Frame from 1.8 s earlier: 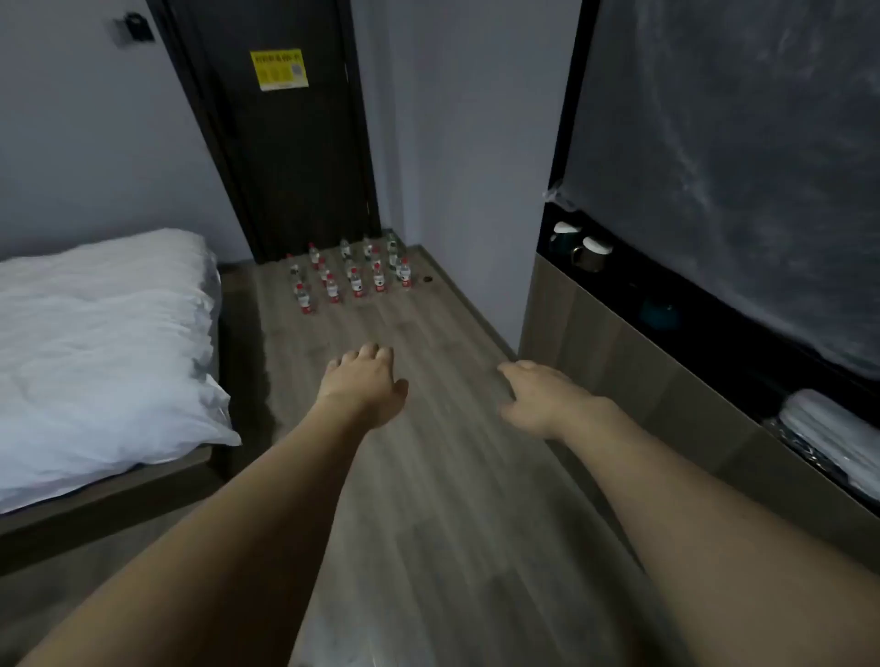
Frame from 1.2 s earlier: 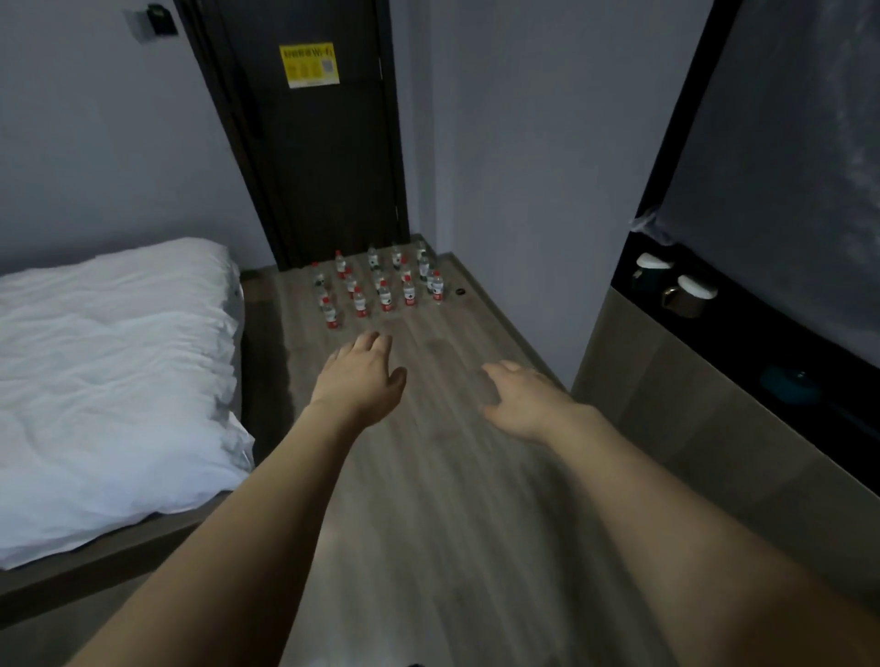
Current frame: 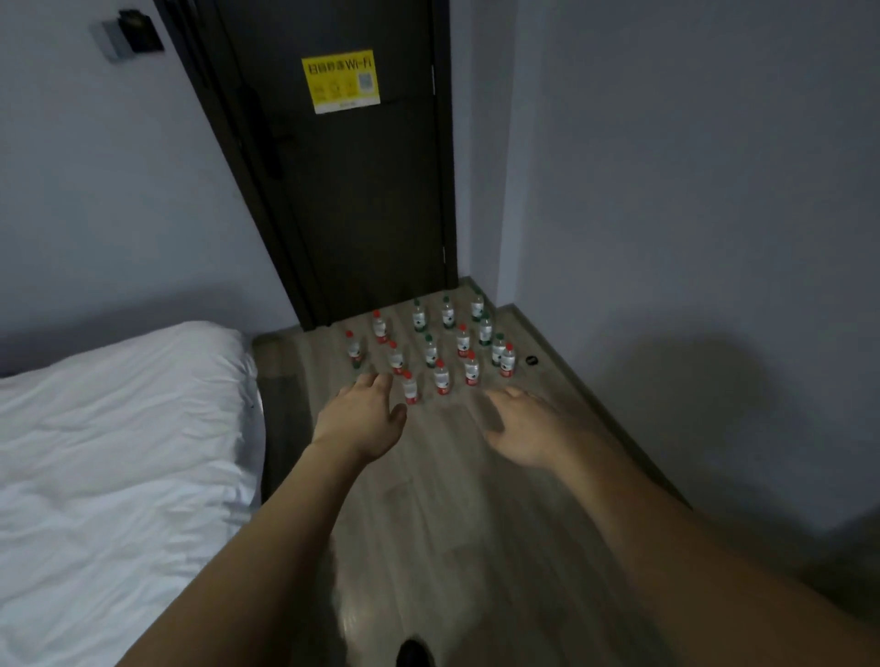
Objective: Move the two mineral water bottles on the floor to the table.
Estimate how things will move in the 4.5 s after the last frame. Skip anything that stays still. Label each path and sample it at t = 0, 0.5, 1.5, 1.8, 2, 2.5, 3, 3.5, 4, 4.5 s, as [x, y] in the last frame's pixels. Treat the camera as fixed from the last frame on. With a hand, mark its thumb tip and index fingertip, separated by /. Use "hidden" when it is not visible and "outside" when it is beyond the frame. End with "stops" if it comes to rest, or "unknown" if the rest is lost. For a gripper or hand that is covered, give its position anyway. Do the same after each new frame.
red-capped water bottle: [374, 405] [374, 405] [374, 405] [374, 405] [374, 404] [373, 400] [373, 319] [370, 192] [396, 183] [450, 182]
red-capped water bottle: [410, 389] [410, 389] [410, 389] [410, 389] [410, 389] [405, 390] [406, 328] [417, 217] [445, 215] [485, 229]
left hand: [404, 405]/[389, 372] [353, 307]/[345, 292] [353, 305]/[351, 303] [373, 363]/[370, 360] [380, 390]/[374, 387] [374, 393]/[370, 389] [374, 310]/[368, 306] [371, 173]/[364, 173] [404, 163]/[397, 160] [463, 157]/[460, 160]
right hand: [486, 431]/[484, 388] [413, 322]/[418, 302] [381, 304]/[385, 300] [397, 360]/[400, 351] [401, 372]/[406, 366] [400, 377]/[406, 376] [402, 310]/[407, 309] [409, 186]/[416, 184] [438, 184]/[443, 181] [484, 188]/[491, 190]

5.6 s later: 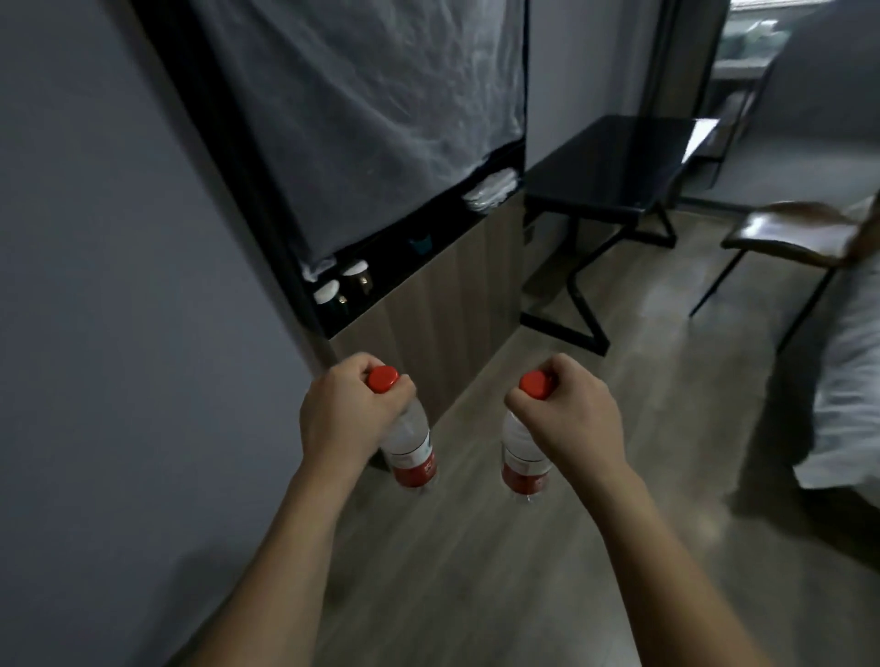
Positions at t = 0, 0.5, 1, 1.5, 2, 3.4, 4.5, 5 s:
red-capped water bottle: [404, 433] [563, 287] [638, 208] [701, 149] [711, 109] [714, 65] [703, 50] [696, 50]
red-capped water bottle: [527, 440] [642, 303] [706, 218] [755, 157] [749, 110] [736, 72] [720, 58] [704, 59]
left hand: [406, 377]/[389, 388] [574, 252]/[560, 254] [653, 175]/[643, 178] [709, 124]/[701, 126] [722, 89]/[714, 92] [716, 56]/[711, 58] [698, 49]/[694, 51] [688, 53]/[684, 56]
right hand: [513, 392]/[532, 392] [641, 269]/[659, 272] [705, 190]/[722, 192] [751, 138]/[765, 138] [753, 95]/[765, 95] [735, 63]/[741, 63] [716, 51]/[720, 51] [696, 55]/[700, 57]

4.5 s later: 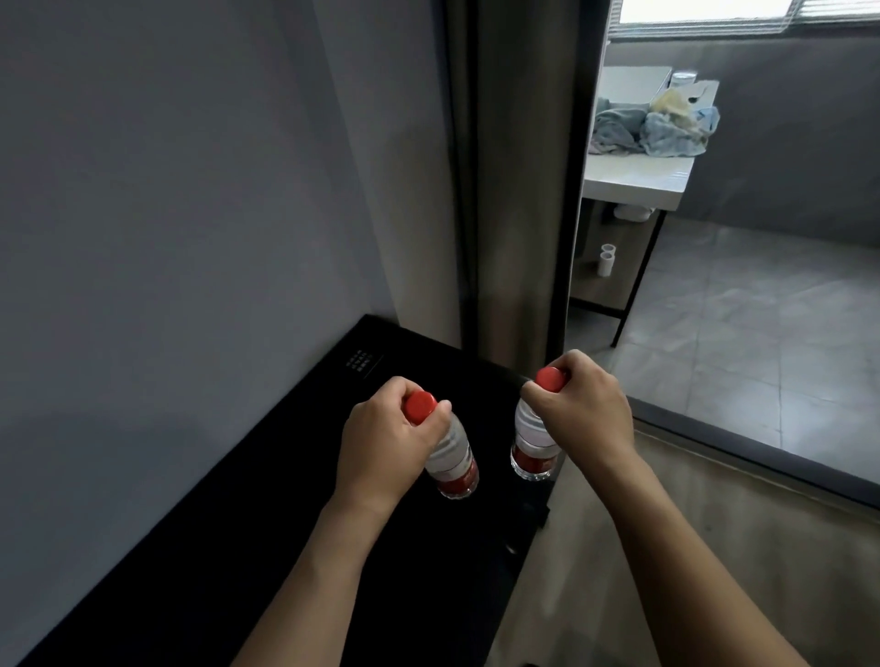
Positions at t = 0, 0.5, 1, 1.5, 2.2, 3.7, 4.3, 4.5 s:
red-capped water bottle: [445, 450] [469, 346] [411, 312] [367, 329] [354, 344] hidden hidden hidden
red-capped water bottle: [538, 429] [513, 340] [429, 303] [394, 311] [389, 298] hidden hidden hidden
left hand: [446, 402]/[428, 411] [459, 325]/[443, 336] [393, 304]/[384, 318] [359, 326]/[349, 334] [283, 390]/[260, 387] unknown
right hand: [528, 383]/[544, 381] [494, 315]/[508, 312] [416, 294]/[417, 290] [383, 303]/[387, 303] [337, 336]/[327, 308] outside unknown

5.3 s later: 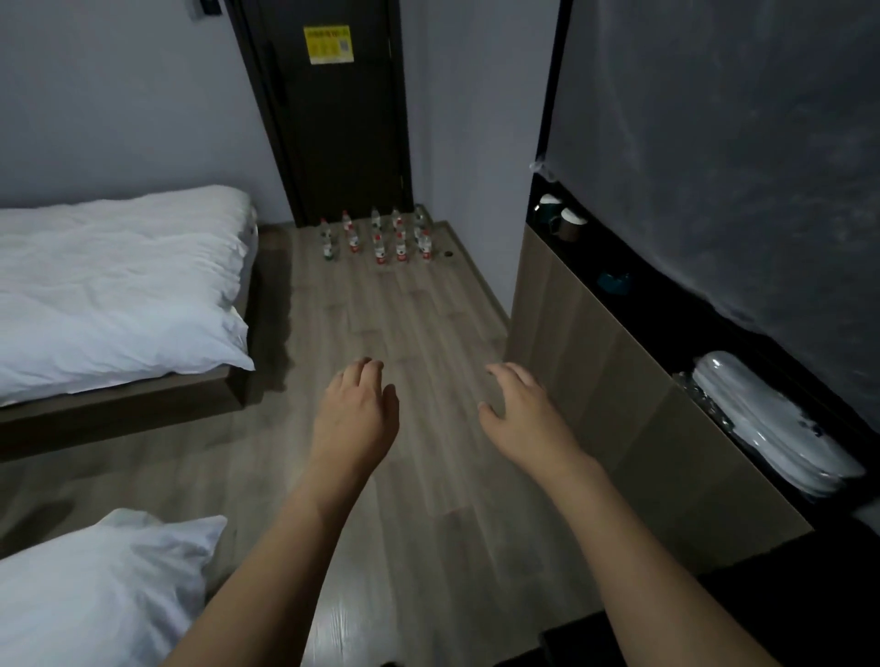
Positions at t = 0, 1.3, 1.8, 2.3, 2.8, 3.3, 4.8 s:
left hand: [388, 388]/[375, 368] [302, 199]/[299, 193] [288, 156]/[286, 151] [306, 133]/[304, 129] [324, 109]/[323, 108] [331, 101]/[330, 100] [377, 228]/[374, 228]
right hand: [483, 401]/[490, 363] [353, 204]/[361, 191] [334, 161]/[340, 152] [342, 142]/[348, 136] [351, 116]/[356, 110] [354, 107]/[358, 103] [392, 227]/[396, 226]

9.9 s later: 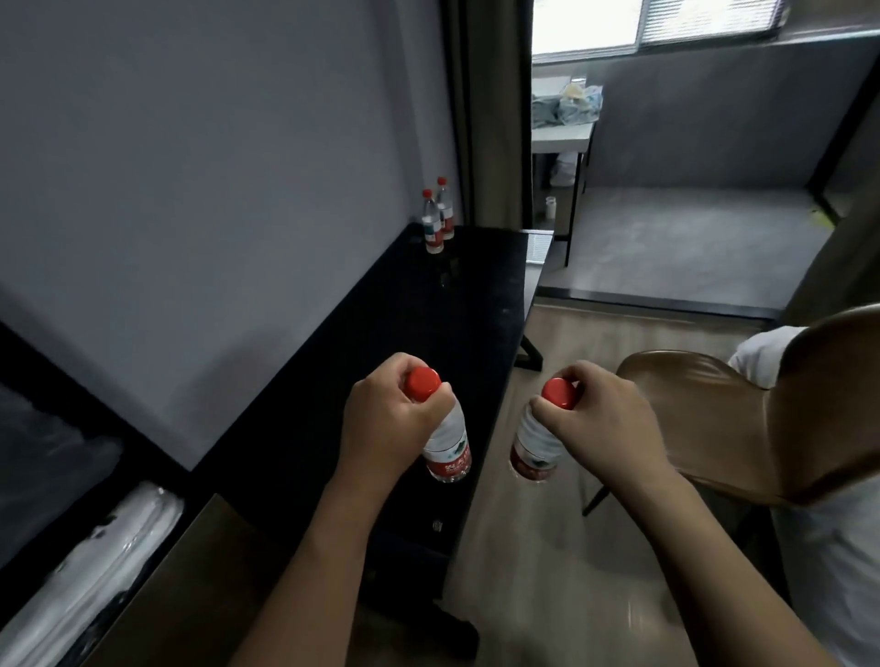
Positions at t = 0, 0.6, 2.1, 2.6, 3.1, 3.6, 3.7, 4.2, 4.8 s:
red-capped water bottle: [441, 429] [486, 296] [400, 256] [388, 273] [382, 271] [382, 271] [382, 271] [382, 271] hidden
red-capped water bottle: [540, 435] [559, 306] [429, 254] [414, 261] [411, 252] [411, 252] [411, 252] hidden hidden
left hand: [445, 388]/[434, 392] [498, 239]/[490, 241] [400, 209]/[395, 213] [386, 230]/[380, 233] [379, 235]/[365, 236] [351, 257]/[334, 260] [345, 266]/[327, 271] [334, 390]/[312, 403] outside
right hand: [535, 398]/[550, 394] [559, 241]/[573, 241] [421, 204]/[424, 201] [404, 214]/[406, 213] [402, 211]/[393, 201] [375, 231]/[359, 222] [369, 239]/[351, 230] [350, 320]/[313, 314] [406, 510]/[339, 526]

